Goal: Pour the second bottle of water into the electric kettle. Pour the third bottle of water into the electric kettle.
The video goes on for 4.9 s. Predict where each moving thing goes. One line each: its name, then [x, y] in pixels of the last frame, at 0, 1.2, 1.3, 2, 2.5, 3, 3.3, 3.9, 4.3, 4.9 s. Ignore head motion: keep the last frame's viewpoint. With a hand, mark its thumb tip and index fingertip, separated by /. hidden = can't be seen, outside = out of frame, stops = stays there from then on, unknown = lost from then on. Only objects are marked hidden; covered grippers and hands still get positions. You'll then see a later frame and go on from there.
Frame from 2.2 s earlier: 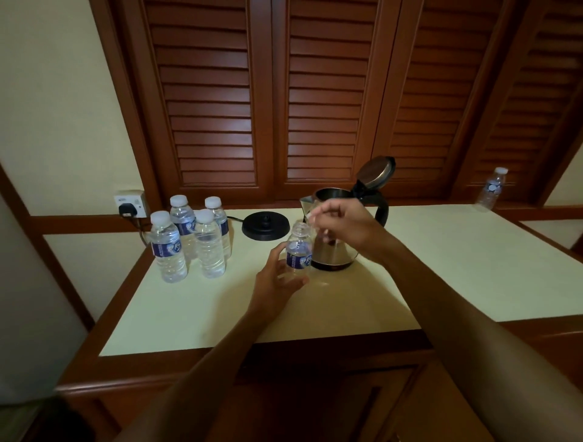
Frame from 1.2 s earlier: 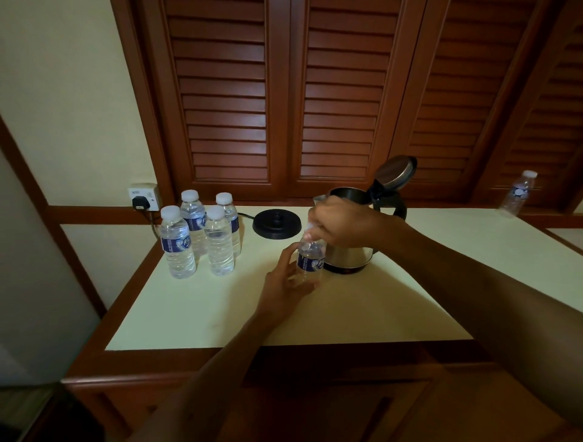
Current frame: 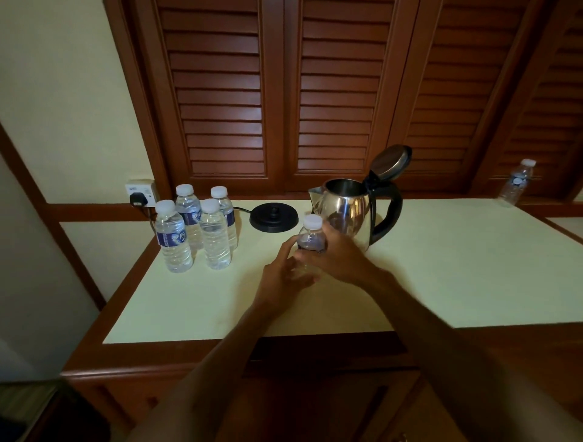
clear water bottle with blue label: [312, 246] [552, 220] [552, 212] [541, 190] stops
clear water bottle with blue label: [172, 237] [172, 237] [172, 237] [172, 237] [172, 237] [172, 237] [172, 237] [172, 237] [173, 236] [249, 267]
white bottle cap: [312, 221] [570, 196] [570, 189] [555, 171] stops
white bottle cap: [165, 207] [165, 207] [165, 207] [165, 207] [165, 207] [165, 207] [165, 207] [165, 207] [166, 207] [248, 234]
left hand: [318, 275]/[301, 236] [462, 240]/[454, 231] [467, 234]/[452, 224] [469, 230]/[451, 220] [468, 230]/[450, 222] [456, 253]/[444, 239] [389, 288]/[385, 271] [180, 277]/[173, 272] [193, 257]/[176, 237] [255, 299]/[246, 267]
right hand: [296, 250]/[305, 230] [531, 232]/[544, 219] [534, 224]/[544, 212] [523, 205]/[533, 199] [532, 215]/[544, 211] [489, 248]/[489, 245] [403, 278]/[401, 266] [299, 292]/[303, 282] [300, 292]/[302, 275] [292, 260]/[294, 246]

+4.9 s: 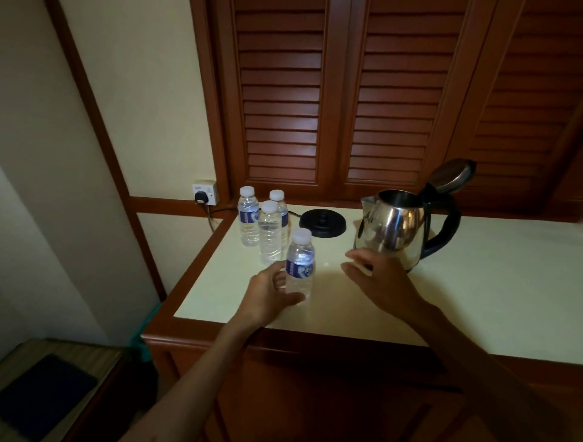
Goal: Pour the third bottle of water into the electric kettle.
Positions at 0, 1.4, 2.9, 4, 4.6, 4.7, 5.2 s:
clear water bottle with blue label: [300, 266] [382, 268] [368, 261] [360, 200] [362, 195] stops
white bottle cap: [302, 235] [381, 243] [379, 297] stops
left hand: [304, 297]/[297, 266] [390, 294]/[386, 267] [383, 284]/[373, 258] [359, 219]/[341, 202] [362, 214]/[357, 178] [362, 213]/[359, 176] [361, 209]/[361, 173]
right hand: [342, 264]/[344, 250] [383, 237]/[382, 235] [436, 294]/[428, 279] stops

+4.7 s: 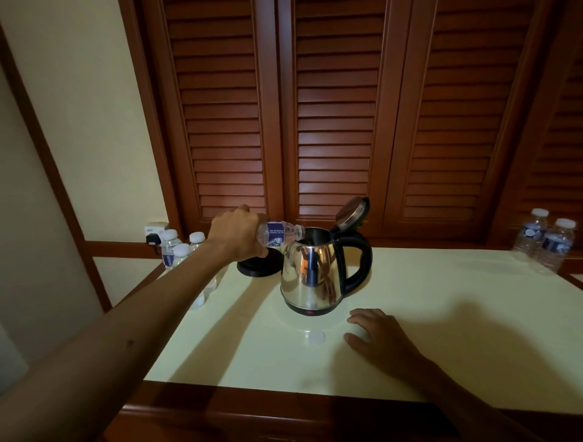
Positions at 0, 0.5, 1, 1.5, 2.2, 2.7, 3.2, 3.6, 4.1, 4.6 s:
clear water bottle with blue label: [272, 234] [273, 232] [280, 226] [287, 218] [279, 225] [256, 276] [258, 292] stops
white bottle cap: [316, 337] [316, 337] [316, 337] [316, 337] [316, 337] [316, 337] [292, 298] [272, 265] stops
left hand: [267, 253]/[266, 217] [266, 249]/[268, 214] [274, 234]/[279, 205] [277, 213]/[300, 192] [271, 236]/[272, 214] [270, 295]/[256, 272] [270, 316]/[261, 285] [268, 314]/[259, 283] [268, 314]/[261, 284] [268, 315]/[263, 287]
right hand: [347, 333]/[346, 318] [346, 334]/[346, 317] [346, 334]/[346, 318] [346, 334]/[345, 318] [348, 333]/[347, 318] [319, 316]/[322, 328] [284, 291]/[283, 289] [253, 266]/[245, 251] [255, 267]/[253, 264] [238, 259]/[266, 262]

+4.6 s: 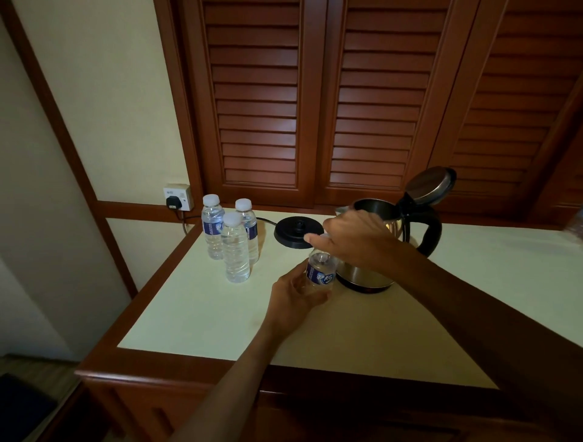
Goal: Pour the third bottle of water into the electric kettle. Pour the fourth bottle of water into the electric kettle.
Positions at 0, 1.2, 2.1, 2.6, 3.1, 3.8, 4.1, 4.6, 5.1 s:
clear water bottle with blue label: [321, 269] [322, 266] [576, 290] outside outside outside outside outside hidden
white bottle cap: [323, 238] [325, 238] outside outside outside outside outside hidden hidden
left hand: [329, 293]/[319, 262] [329, 290]/[320, 259] [487, 312]/[474, 310] [544, 278]/[521, 263] [543, 276]/[520, 260] [543, 277]/[514, 267] [532, 303]/[513, 285] [349, 332]/[351, 323] [254, 265]/[221, 251]
right hand: [306, 233]/[333, 237] [313, 244]/[321, 231] [561, 289]/outside outside outside outside outside [374, 327]/[376, 326] [325, 318]/[332, 303]

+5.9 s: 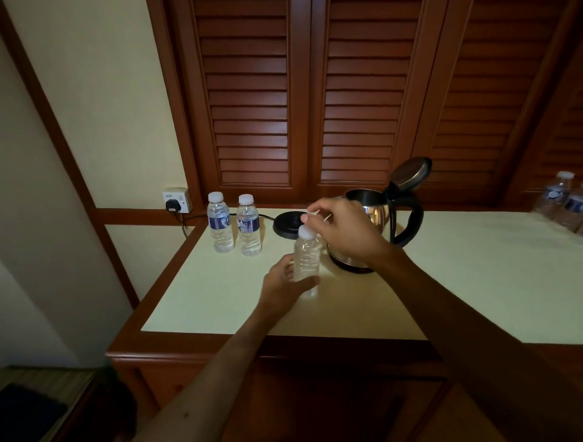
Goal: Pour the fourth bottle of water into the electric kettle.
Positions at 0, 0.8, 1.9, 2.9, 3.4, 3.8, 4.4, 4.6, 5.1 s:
clear water bottle without label: [307, 262] [314, 266] [314, 265] [314, 263] [313, 263] [319, 243] [327, 200] stops
white bottle cap: [307, 231] [316, 233] [316, 233] [349, 285] [354, 294] stops
left hand: [323, 279]/[307, 260] [324, 279]/[311, 245] [323, 279]/[310, 244] [323, 280]/[308, 245] [324, 281]/[307, 248] [331, 260]/[317, 233] [336, 215]/[327, 192] [330, 211]/[327, 190] [325, 210]/[326, 191]
right hand: [304, 214]/[305, 211] [309, 236]/[317, 242] [328, 231]/[302, 227] [348, 282]/[346, 273] [392, 290]/[401, 268] stops

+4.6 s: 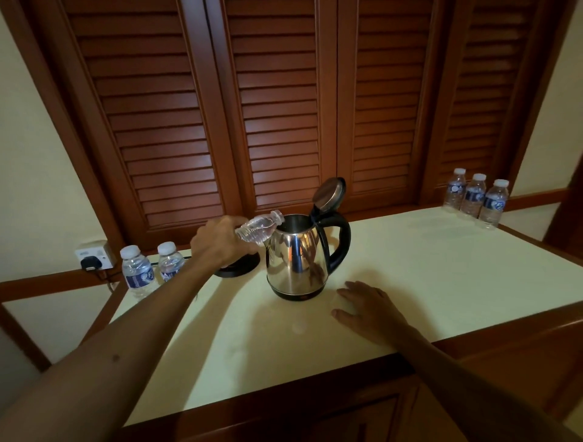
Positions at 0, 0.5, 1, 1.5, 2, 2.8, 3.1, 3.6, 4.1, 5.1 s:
clear water bottle without label: [253, 231] [253, 230] [253, 228] [254, 226] [253, 224] [257, 221] [258, 220] [262, 217] [269, 215] [247, 245]
left hand: [258, 245]/[252, 224] [253, 246]/[252, 224] [251, 245]/[251, 223] [250, 241]/[248, 221] [250, 239]/[244, 216] [250, 233]/[249, 210] [251, 231]/[250, 208] [251, 224]/[257, 201] [261, 209]/[270, 192] [254, 265]/[250, 237]

